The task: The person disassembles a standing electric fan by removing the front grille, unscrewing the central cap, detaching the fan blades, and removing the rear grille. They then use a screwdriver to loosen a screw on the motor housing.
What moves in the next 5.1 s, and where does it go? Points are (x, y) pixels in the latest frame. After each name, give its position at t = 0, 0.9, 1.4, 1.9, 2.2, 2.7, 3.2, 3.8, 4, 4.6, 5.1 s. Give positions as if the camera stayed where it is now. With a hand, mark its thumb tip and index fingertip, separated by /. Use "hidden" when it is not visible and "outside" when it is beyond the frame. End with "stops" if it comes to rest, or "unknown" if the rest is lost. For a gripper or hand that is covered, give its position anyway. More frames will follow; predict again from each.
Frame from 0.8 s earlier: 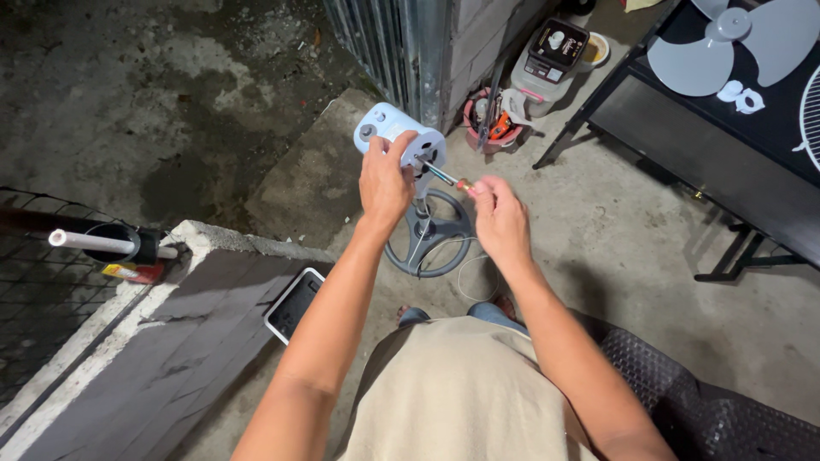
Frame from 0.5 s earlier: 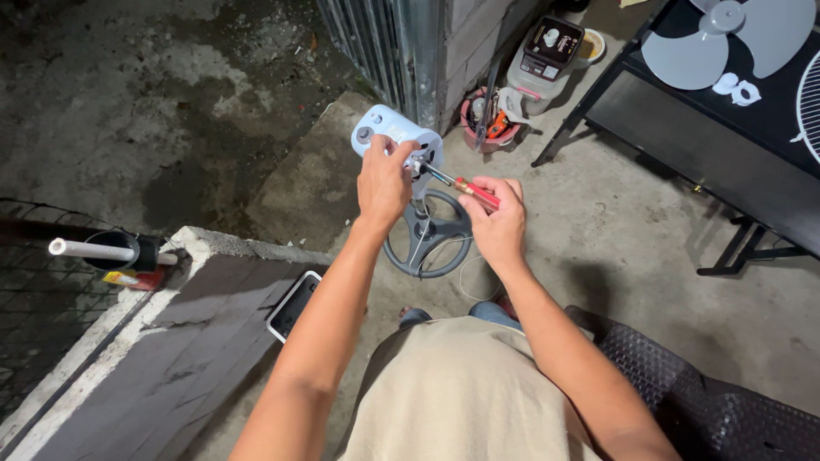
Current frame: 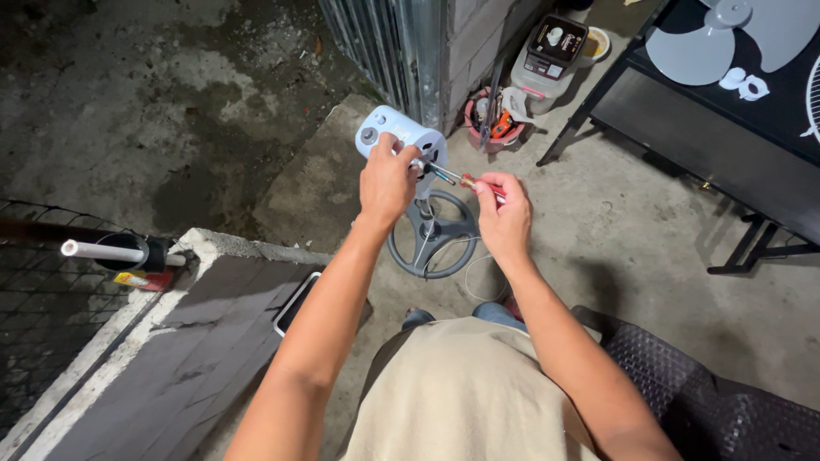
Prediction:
red-handled screwdriver: (465, 181) (459, 184) (461, 184) (462, 184) (463, 184) (467, 189) (471, 190) (475, 182) (466, 185) (470, 194) (481, 191)
left hand: (414, 171)/(417, 155) (412, 170)/(414, 157) (407, 167)/(421, 152) (419, 161)/(426, 156) (421, 161)/(420, 148) (421, 166)/(420, 148) (423, 168)/(429, 144) (427, 181)/(428, 183) (427, 202)/(429, 200) (414, 208)/(421, 204) (423, 184)/(436, 191)
right hand: (479, 186)/(484, 179) (463, 193)/(482, 175) (463, 197)/(477, 175) (463, 196)/(474, 179) (462, 197)/(475, 179) (467, 198)/(478, 184) (475, 198)/(484, 186) (493, 187)/(487, 185) (487, 191)/(481, 189) (482, 201)/(477, 197) (492, 201)/(493, 190)

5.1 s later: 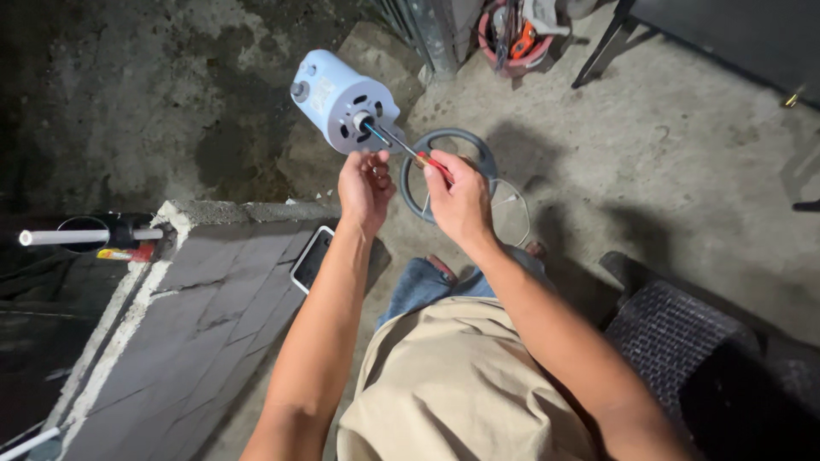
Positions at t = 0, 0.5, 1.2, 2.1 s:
red-handled screwdriver: (418, 156) (424, 152) (399, 140) (409, 116)
left hand: (367, 150)/(381, 157) (367, 124)/(389, 142) (361, 113)/(375, 130) (379, 89)/(393, 101)
right hand: (429, 167)/(435, 153) (431, 166)/(436, 152) (408, 154)/(410, 134) (413, 118)/(413, 128)

